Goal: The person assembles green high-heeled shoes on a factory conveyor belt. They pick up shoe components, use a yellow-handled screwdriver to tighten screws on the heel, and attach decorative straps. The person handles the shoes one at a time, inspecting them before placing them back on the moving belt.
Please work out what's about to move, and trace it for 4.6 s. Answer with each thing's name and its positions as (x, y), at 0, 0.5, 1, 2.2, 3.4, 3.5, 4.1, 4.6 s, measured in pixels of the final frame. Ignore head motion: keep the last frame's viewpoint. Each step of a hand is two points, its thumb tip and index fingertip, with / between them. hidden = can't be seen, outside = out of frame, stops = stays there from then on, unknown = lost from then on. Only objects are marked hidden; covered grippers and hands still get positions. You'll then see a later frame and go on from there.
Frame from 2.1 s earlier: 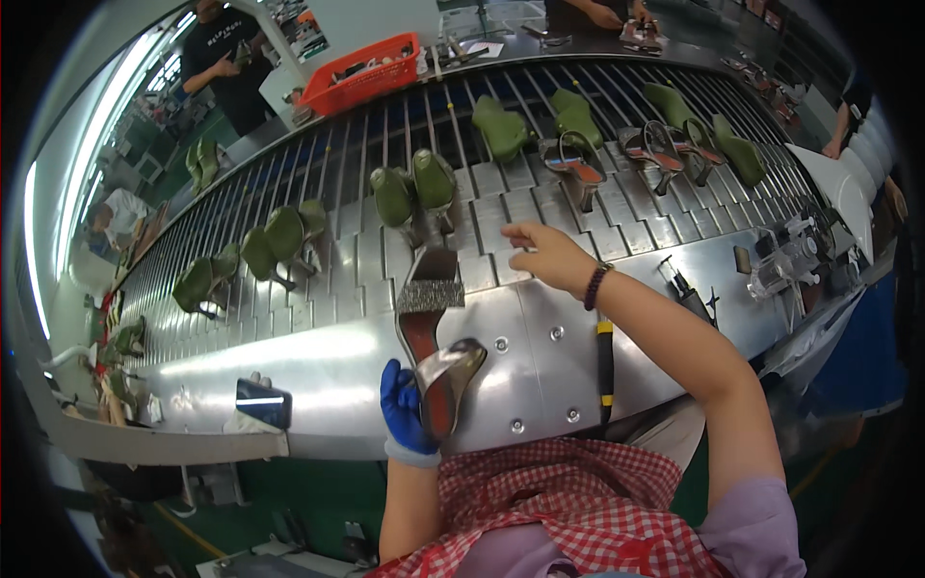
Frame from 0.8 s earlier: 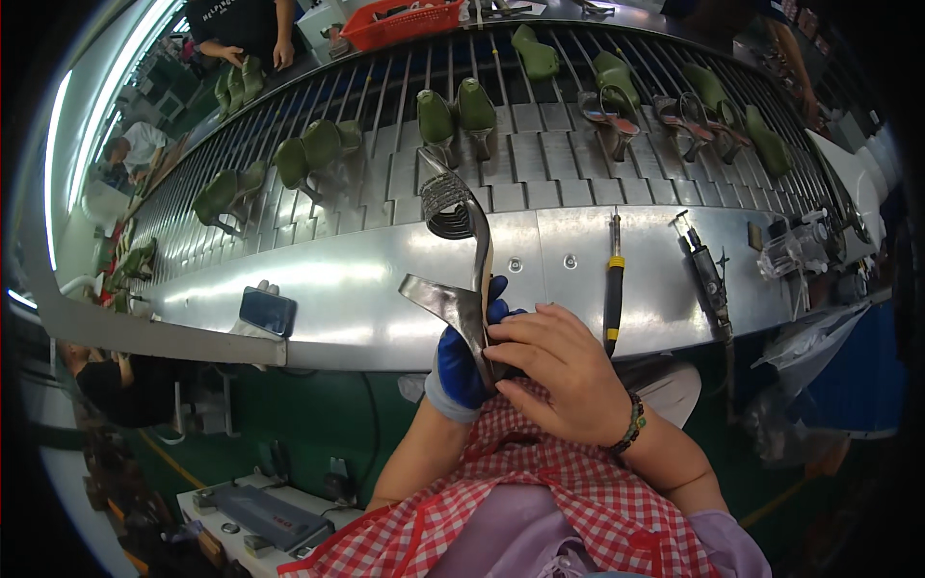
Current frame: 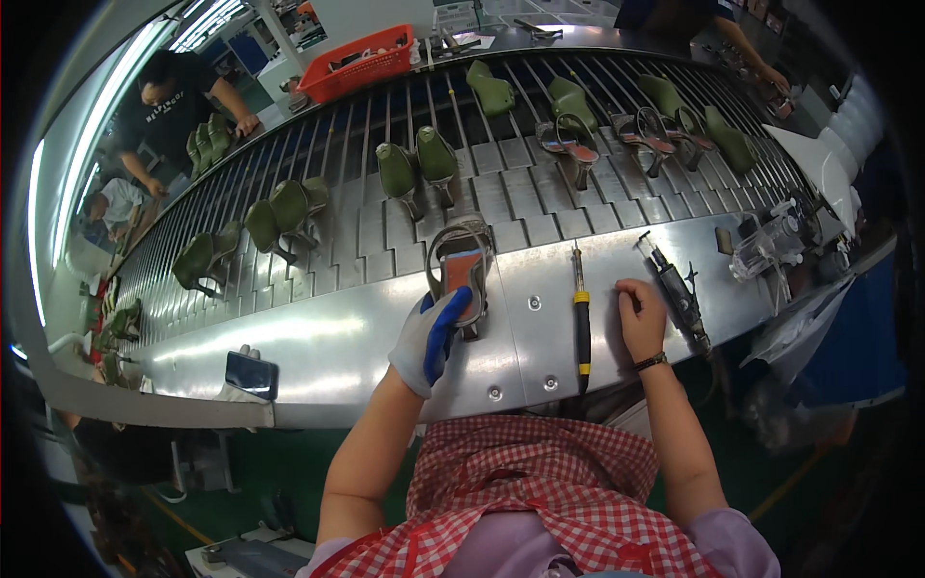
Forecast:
silver high-heeled sandal with glitter strap: (461, 270) (527, 166) stops
silver high-heeled sandal with glitter strap: (441, 176) (441, 176) (441, 176) (396, 232) (411, 344) (411, 344) (417, 357) (411, 361)
green plastic shoe last: (435, 156) (435, 156) (435, 156) (373, 217) (408, 380) (409, 379) (416, 387) (410, 391)
silver high-heeled sandal with glitter strap: (403, 191) (403, 191) (392, 185) (352, 211) stops
green plastic shoe last: (396, 171) (396, 171) (378, 178) (338, 195) stops
small white sticker: hidden hidden hidden hidden (433, 391) (434, 392) (454, 409) (447, 415)
left hand: (466, 302)/(469, 285) (440, 186)/(398, 183) (390, 196)/(363, 189) (350, 243)/(370, 226) (428, 433)/(379, 372) (428, 433)/(379, 372) (435, 441)/(390, 381) (431, 440)/(385, 384)
right hand: (626, 294)/(622, 288) (625, 302)/(619, 302) (623, 306)/(618, 304) (617, 305)/(613, 306) (451, 404)/(451, 391) (452, 400)/(452, 388) (459, 405)/(465, 398) (452, 411)/(460, 402)

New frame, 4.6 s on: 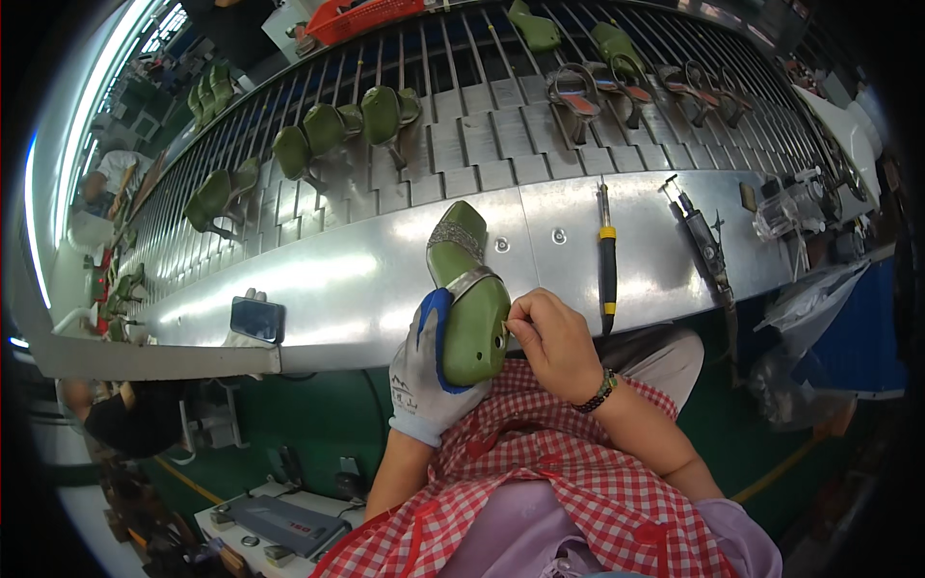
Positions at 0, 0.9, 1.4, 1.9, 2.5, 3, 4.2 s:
silver high-heeled sandal with glitter strap: (467, 272) (446, 330) (466, 340) (426, 259) (453, 283) (399, 292) (414, 295)
green plastic shoe last: (470, 301) (420, 306) (440, 318) (422, 291) (462, 295) (430, 289) (453, 319)
small white sticker: (504, 328) (525, 275) (526, 282) hidden hidden hidden hidden
left hand: (480, 358)/(440, 295) (356, 352)/(402, 322) (366, 358)/(421, 333) (432, 356)/(395, 292) (391, 338)/(367, 310) (332, 306)/(350, 291) (330, 309)/(350, 297)
right hand: (511, 323)/(519, 315) (533, 273)/(528, 273) (528, 277)/(546, 243) (463, 342)/(456, 310) (473, 363)/(469, 315) (456, 376)/(467, 313) (473, 395)/(482, 329)

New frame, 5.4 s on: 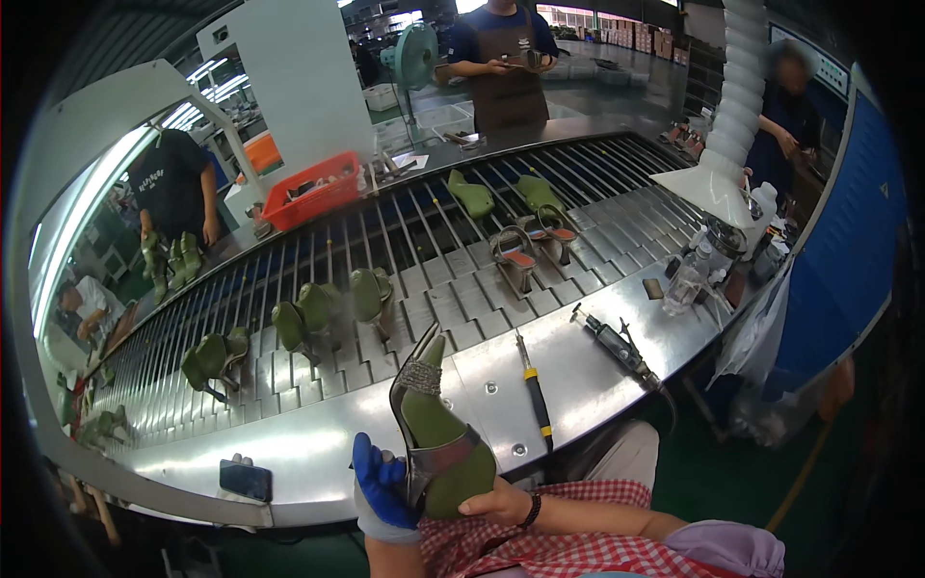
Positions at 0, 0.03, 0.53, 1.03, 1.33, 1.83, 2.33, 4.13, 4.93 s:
silver high-heeled sandal with glitter strap: (413, 433) (411, 434) (413, 437) (403, 412) (401, 415) (311, 375) (374, 451) (410, 424) (420, 286)
green plastic shoe last: (441, 439) (438, 440) (439, 442) (443, 416) (450, 416) (423, 499) (442, 295) (426, 227) (426, 227)
left hand: (358, 436)/(371, 466) (357, 434)/(371, 464) (369, 436)/(383, 453) (366, 414)/(374, 436) (364, 417)/(378, 440) (281, 393)/(294, 419) (330, 455)/(337, 473) (436, 476)/(440, 450) (380, 451)/(376, 438)
right hand: (462, 505)/(436, 479) (461, 505)/(434, 480) (456, 504)/(436, 487) (451, 490)/(425, 472) (460, 498)/(433, 473) (453, 547)/(421, 532) (442, 333)/(444, 320) (449, 448)/(455, 414) (423, 297)/(439, 267)

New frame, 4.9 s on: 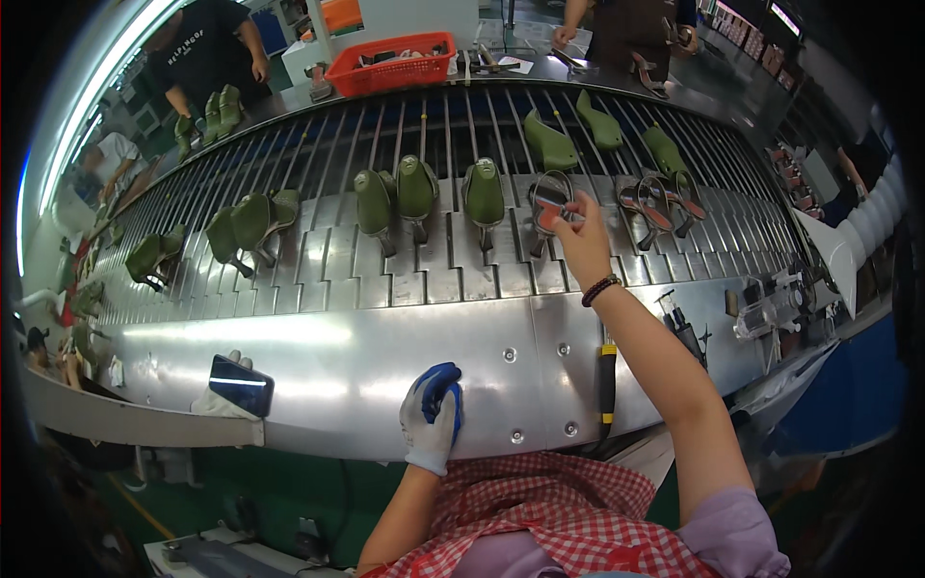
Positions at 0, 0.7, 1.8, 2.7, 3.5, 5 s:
silver high-heeled sandal with glitter strap: (552, 207) (543, 198) (548, 187) stops
silver high-heeled sandal with glitter strap: (486, 217) (486, 217) (480, 208) (371, 331) (336, 389) (428, 481)
green plastic shoe last: (484, 194) (484, 194) (480, 187) (378, 372) (343, 427) (390, 533)
small white sticker: hidden hidden hidden (425, 400) (433, 506) (449, 451)
left hand: (452, 390)/(449, 372) (451, 393)/(451, 377) (445, 396)/(443, 378) (360, 366)/(414, 333) (355, 434)/(352, 390) (414, 487)/(476, 520)
right hand: (554, 221)/(576, 194) (507, 208)/(538, 176) (476, 195)/(503, 173) (425, 455)/(426, 366) (444, 517)/(451, 503) (454, 457)/(452, 438)

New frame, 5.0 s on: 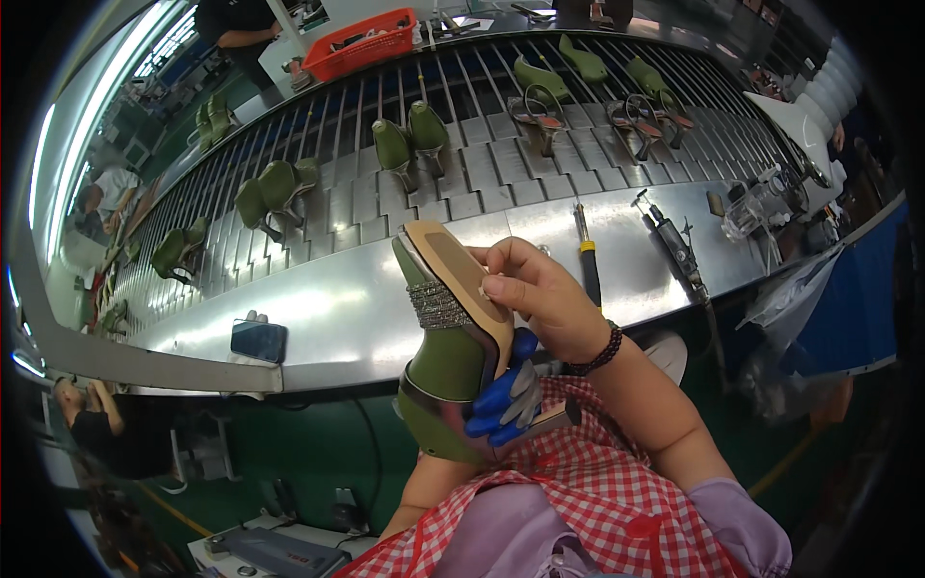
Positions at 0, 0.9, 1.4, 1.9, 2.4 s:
silver high-heeled sandal with glitter strap: (470, 325) (361, 264) (424, 249) (395, 287) (427, 289)
green plastic shoe last: (442, 361) (384, 272) (449, 243) (419, 283) (457, 293)
left hand: (459, 336)/(516, 350) (341, 301)/(390, 258) (367, 285)/(403, 251) (361, 312)/(376, 277) (368, 291)/(395, 264)
right hand: (488, 279)/(485, 276) (461, 389)/(460, 297) (489, 331)/(494, 270) (468, 378)/(483, 330) (480, 374)/(495, 325)

